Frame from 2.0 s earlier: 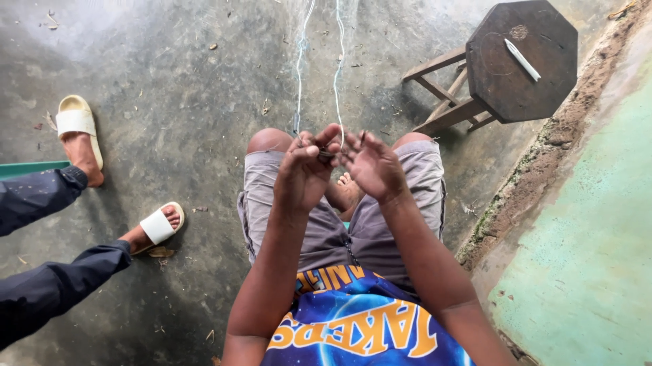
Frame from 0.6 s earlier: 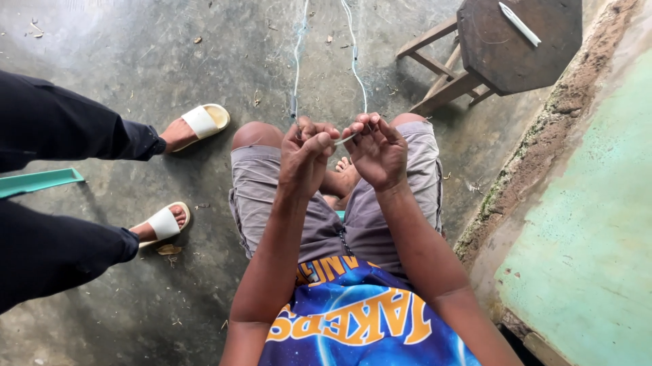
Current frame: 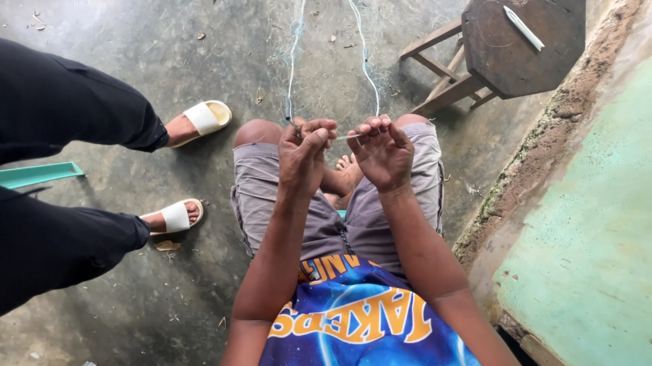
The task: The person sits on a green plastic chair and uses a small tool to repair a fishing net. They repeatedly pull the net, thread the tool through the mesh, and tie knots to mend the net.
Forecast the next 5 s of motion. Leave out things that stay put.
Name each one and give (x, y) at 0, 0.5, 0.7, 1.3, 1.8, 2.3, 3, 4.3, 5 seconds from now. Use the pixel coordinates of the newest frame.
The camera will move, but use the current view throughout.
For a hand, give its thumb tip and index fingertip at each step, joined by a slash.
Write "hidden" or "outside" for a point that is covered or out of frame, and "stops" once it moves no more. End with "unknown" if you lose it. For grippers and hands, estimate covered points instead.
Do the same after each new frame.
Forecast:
fishing net with pale blue rope: (330, 63) (335, 66) (331, 63) (311, 64) (309, 65) (306, 69) (299, 75) (306, 63) (329, 15)
left hand: (326, 131)/(310, 138) (338, 133)/(317, 139) (343, 131)/(318, 141) (347, 128)/(320, 146) (346, 130)/(323, 150) (341, 137)/(321, 155) (337, 138)/(318, 154) (337, 138)/(318, 152) (297, 126)/(275, 145)
right hand: (392, 126)/(387, 123) (384, 125)/(380, 121) (375, 124)/(370, 120) (349, 129)/(357, 123) (342, 138)/(348, 128) (347, 126)/(345, 128) (347, 126)/(344, 134) (345, 132)/(343, 135) (477, 105)/(475, 107)

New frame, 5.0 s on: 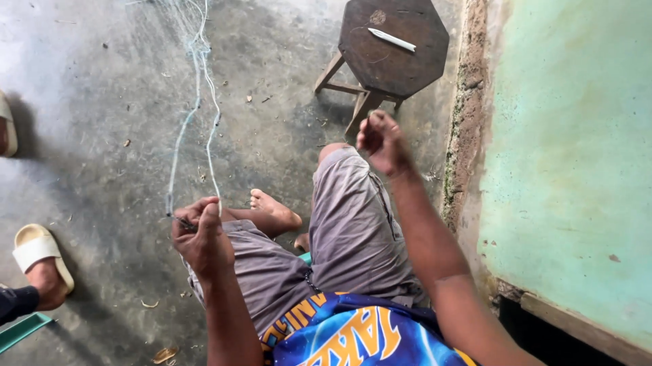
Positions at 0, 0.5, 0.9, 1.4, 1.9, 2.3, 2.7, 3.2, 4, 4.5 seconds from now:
fishing net with pale blue rope: (199, 102) (185, 95) (186, 95) (166, 134) (143, 110) (132, 102) (95, 83) (132, 94) (182, 83) (175, 94)
white netting needle: (392, 40) (392, 40) (381, 33) (373, 0) (274, 197) (316, 193) (320, 205) (332, 189) (322, 181) (341, 171)
left hand: (212, 202)/(197, 228) (183, 213)/(172, 232) (175, 227)/(176, 228) (168, 278)/(166, 270) (184, 267)/(181, 270) (184, 232)/(176, 236) (170, 227)/(161, 231) (182, 222)/(173, 226) (164, 252)/(159, 259) (199, 225)/(190, 231)
right hand: (370, 118)/(369, 119) (412, 57)/(414, 61) (388, 35)/(385, 26) (375, 4)/(377, 4) (280, 183)/(273, 182) (327, 176)/(319, 175) (333, 187)/(325, 185) (345, 173)/(337, 172) (333, 158)/(326, 158) (349, 151)/(344, 151)

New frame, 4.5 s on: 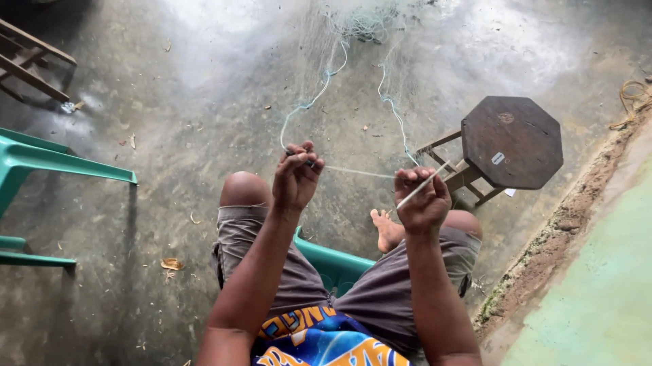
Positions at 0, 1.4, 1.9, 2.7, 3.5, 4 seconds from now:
fishing net with pale blue rope: (359, 66) (343, 99) (340, 102) (342, 100) (349, 113) (349, 115)
white netting needle: (422, 185) (394, 173) (388, 171) stops
left hand: (305, 155)/(299, 153) (324, 138)/(324, 137) (333, 142)/(317, 138) (323, 135)/(316, 130) (330, 153)/(319, 147) (330, 156)/(321, 147)
right hand: (437, 176)/(433, 173) (410, 170)/(406, 166) (403, 168)/(398, 164) stops

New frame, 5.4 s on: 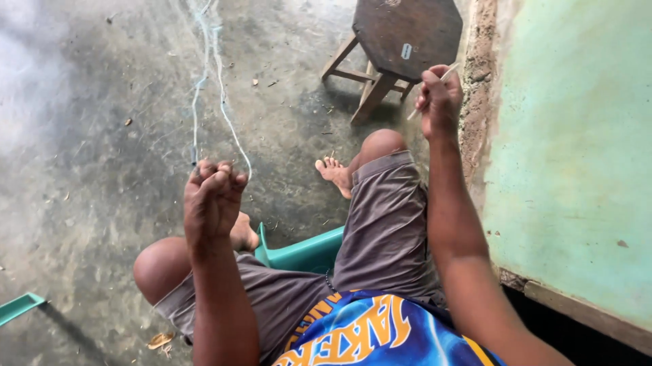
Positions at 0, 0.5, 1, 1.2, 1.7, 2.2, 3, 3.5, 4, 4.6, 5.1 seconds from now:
fishing net with pale blue rope: (210, 81) (213, 64) (218, 80) (208, 92) (203, 101) (209, 101) (208, 106) (206, 110) (211, 109) (207, 99) (200, 65)
white netting needle: (433, 90) (406, 69) (408, 110) (404, 120) (297, 154) (285, 153) (282, 155) (279, 158) (275, 160) (347, 126) (421, 70)
small metal nail clipper: (406, 51) (406, 50) (363, 79) (340, 95) (260, 150) (248, 159) (245, 163) (242, 164) (240, 165) (355, 85) (411, 46)
left hand: (225, 174)/(207, 178) (231, 167)/(214, 169) (229, 166)/(210, 168) (232, 165)/(212, 169) (238, 165)/(220, 166) (251, 167)/(228, 169) (253, 166)/(230, 170) (253, 167)/(230, 170) (253, 167)/(229, 172) (238, 167)/(218, 173) (216, 167)/(200, 175)
right hand: (425, 73)/(431, 72) (383, 75)/(408, 47) (409, 78)/(411, 78) (401, 98)/(398, 91) (270, 149)/(274, 142) (252, 162)/(255, 157) (251, 164)/(254, 159) (250, 165)/(253, 161) (249, 164)/(251, 162) (332, 100)/(335, 101) (408, 52)/(414, 52)

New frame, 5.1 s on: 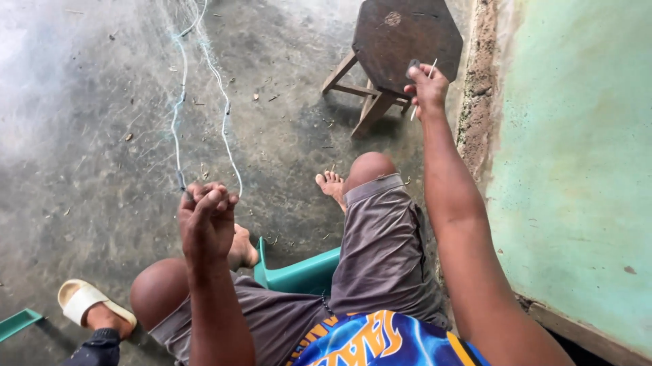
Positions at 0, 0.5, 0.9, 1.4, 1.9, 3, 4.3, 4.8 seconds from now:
fishing net with pale blue rope: (202, 91) (202, 96) (186, 112) (179, 117) (212, 109) (191, 141) (159, 132) (155, 126)
white netting needle: (424, 88) (385, 126) (303, 161) (269, 175) (315, 170) (294, 179) (211, 184) (181, 187)
left hand: (217, 193)/(201, 201) (206, 193)/(194, 202) (205, 186)/(209, 189) (201, 202)/(208, 205) (221, 179)/(219, 178) (199, 191)/(200, 189) (191, 192)/(194, 189) (204, 182)/(203, 178)
right hand: (411, 70)/(416, 70) (389, 132)/(381, 124) (307, 169)/(295, 160) (265, 150)/(259, 162) (320, 145)/(311, 152) (289, 161)/(280, 169) (213, 184)/(219, 183) (188, 200)/(177, 177)

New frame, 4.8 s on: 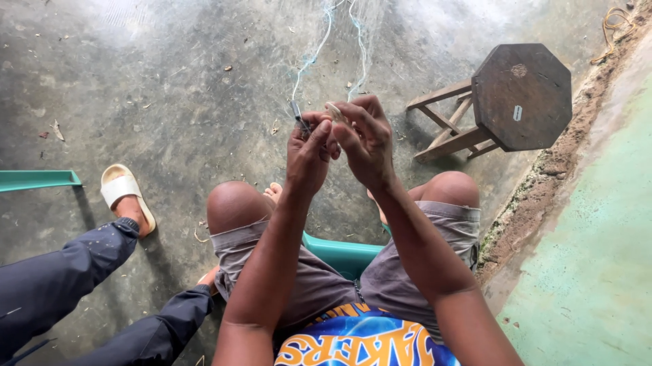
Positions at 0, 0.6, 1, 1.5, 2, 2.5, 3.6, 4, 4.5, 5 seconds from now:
fishing net with pale blue rope: (334, 56) (319, 69) (319, 71) (318, 68) (327, 74) (322, 76) (318, 69) (316, 69) (317, 65) (327, 62)
white netting needle: (338, 114) (371, 95) (385, 105) (408, 117) (362, 169) (350, 170) (367, 134) (365, 133) (400, 125) (348, 172)
left hand: (327, 125)/(326, 121) (329, 125)/(328, 120) (331, 124)/(327, 117) (333, 124)/(329, 118) (335, 130)/(332, 123) (333, 131)/(331, 124) (329, 138)/(315, 129) (329, 133)/(315, 129) stops
right hand: (344, 127)/(333, 105) (388, 93)/(386, 93) (412, 104)/(410, 95) (435, 118)/(433, 111) (352, 156)/(341, 159) (334, 163)/(326, 171) (335, 141)/(344, 125) (336, 143)/(343, 129) (408, 114)/(392, 104) (348, 151)/(340, 150)

